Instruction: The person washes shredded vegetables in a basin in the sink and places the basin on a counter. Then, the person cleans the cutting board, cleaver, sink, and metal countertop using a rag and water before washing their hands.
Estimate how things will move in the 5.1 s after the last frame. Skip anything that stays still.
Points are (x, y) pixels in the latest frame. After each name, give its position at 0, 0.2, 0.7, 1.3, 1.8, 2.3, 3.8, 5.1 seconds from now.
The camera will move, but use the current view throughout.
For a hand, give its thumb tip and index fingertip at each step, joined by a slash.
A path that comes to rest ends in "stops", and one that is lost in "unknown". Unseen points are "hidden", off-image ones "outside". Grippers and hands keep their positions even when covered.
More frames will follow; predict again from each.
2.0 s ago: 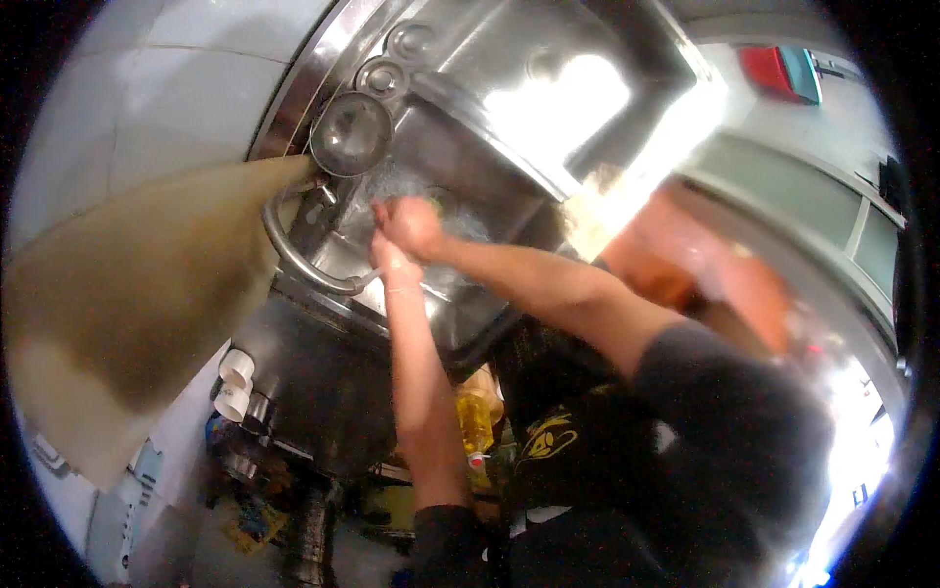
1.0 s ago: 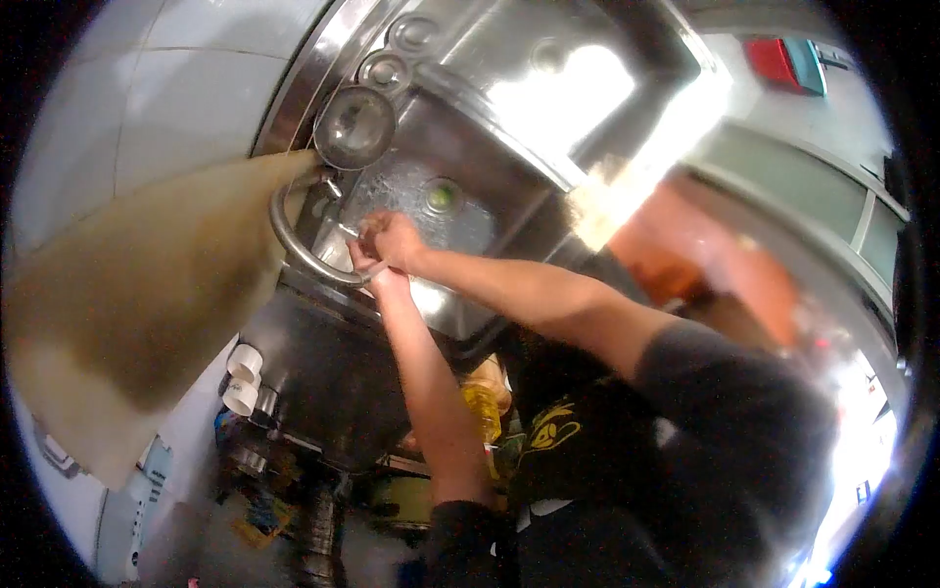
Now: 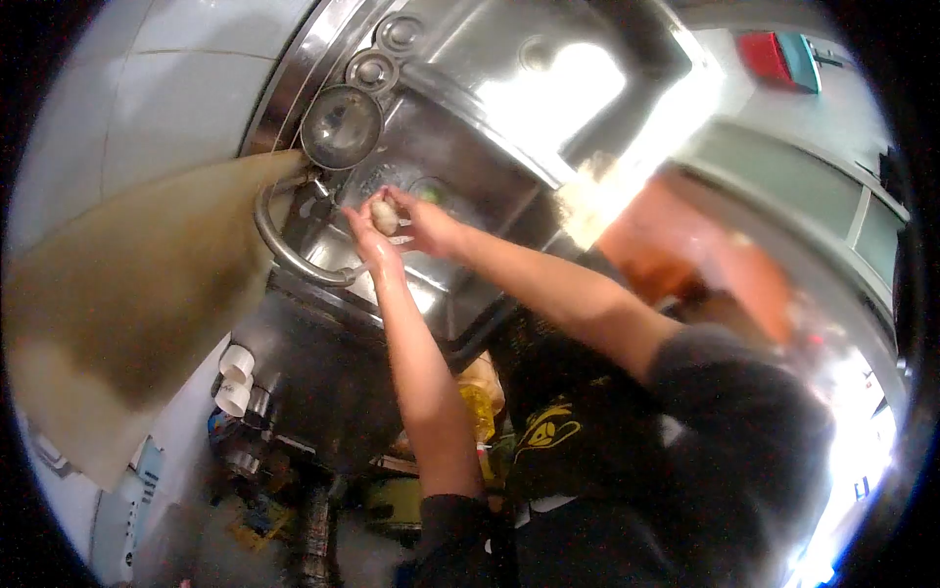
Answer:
beige cleaning rag: (383, 216) (381, 219) (384, 231) (387, 245) (387, 184) (400, 147) (470, 236) (424, 253)
left hand: (348, 209)/(375, 200) (335, 241)/(345, 224) (327, 258)/(338, 246) (320, 187)/(305, 210) (374, 266)/(369, 270) (436, 307)/(438, 309) (428, 331)/(428, 330) (431, 337)/(434, 334)
right hand: (392, 192)/(379, 210) (370, 194)/(363, 211) (358, 236)/(361, 246) (370, 223)/(364, 239) (383, 191)/(377, 186) (392, 163)/(379, 146) (473, 239)/(459, 236) (444, 265)/(434, 262)

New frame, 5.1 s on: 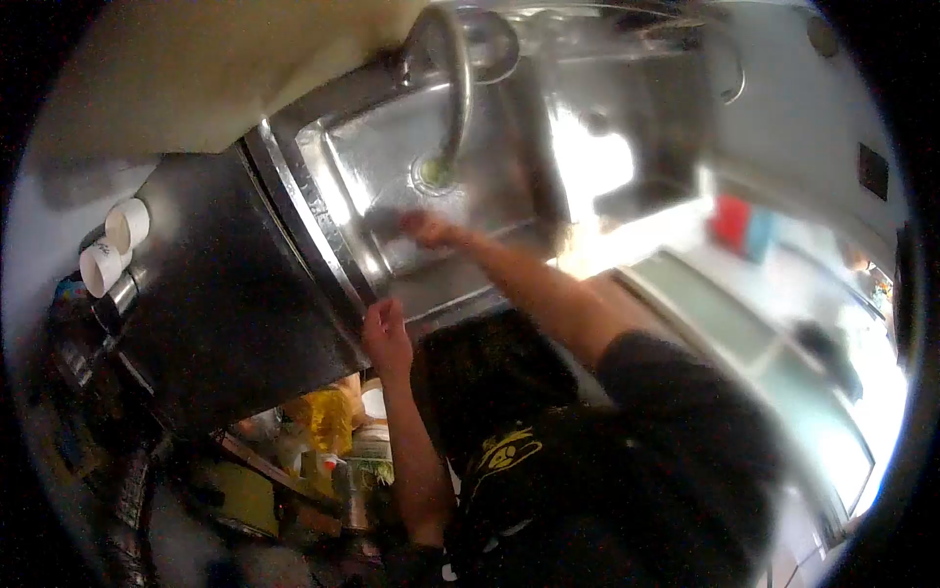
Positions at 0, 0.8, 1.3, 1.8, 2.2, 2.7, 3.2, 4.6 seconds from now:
beige cleaning rag: (388, 223) (463, 195) (519, 250) (510, 308) stops
small metal drain strainer: (433, 173) (433, 173) (433, 173) (433, 173) (434, 171) (528, 185) (688, 277) (677, 367)
left hand: (394, 307)/(393, 305) (445, 241)/(420, 198) (473, 289)/(481, 275) (453, 346)/(451, 329) (423, 366)/(421, 357) (426, 354)/(424, 342) (530, 380)/(530, 368) unknown
right hand: (410, 244)/(400, 237) (494, 194)/(478, 200) (564, 284)/(551, 275) (445, 220)/(442, 211) (434, 197)/(438, 194) (531, 221)/(529, 208) (673, 292)/(673, 289) (673, 367)/(672, 364)

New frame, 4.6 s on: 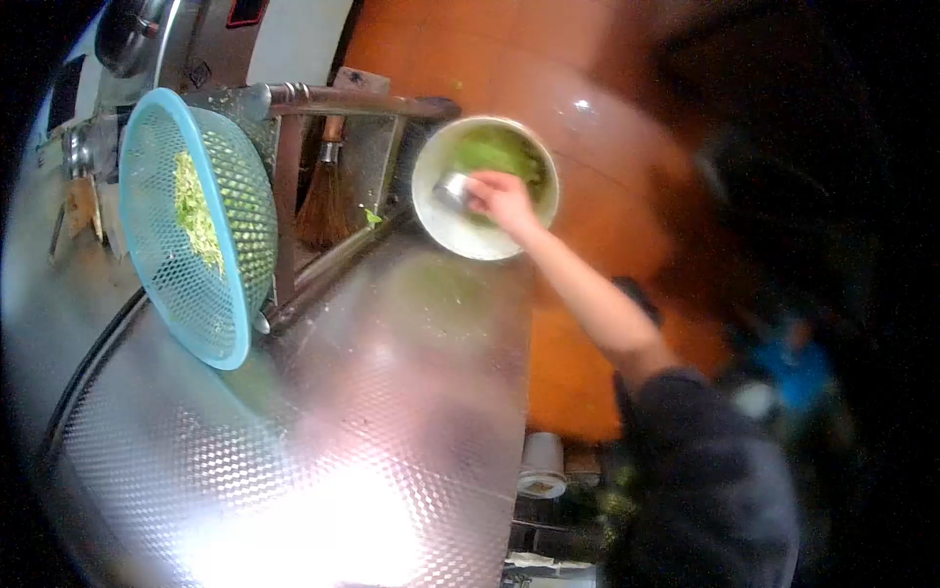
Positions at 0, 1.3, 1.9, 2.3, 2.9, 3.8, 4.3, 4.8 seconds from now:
small metal drain strainer: (455, 190) outside (542, 568) (540, 577) (540, 577) hidden hidden hidden
right hand: (470, 183)/(465, 182) (559, 580)/(553, 582) (544, 562)/(543, 557) (530, 587)/outside (539, 586)/(537, 580) (533, 580)/(533, 579) outside outside

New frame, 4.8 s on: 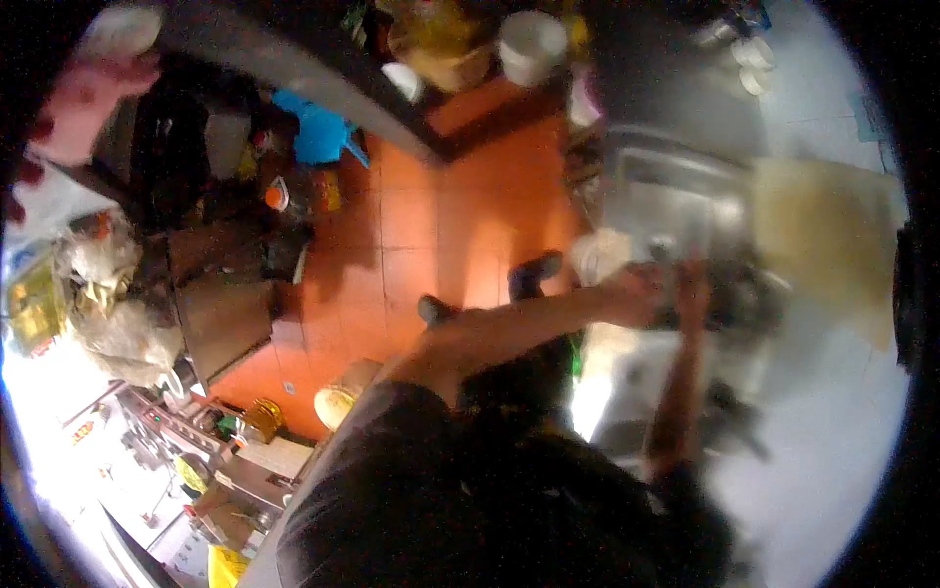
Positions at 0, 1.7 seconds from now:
left hand: (648, 295)/(652, 281) (369, 417)/(380, 416)
right hand: (680, 262)/(685, 251) (236, 255)/(236, 256)

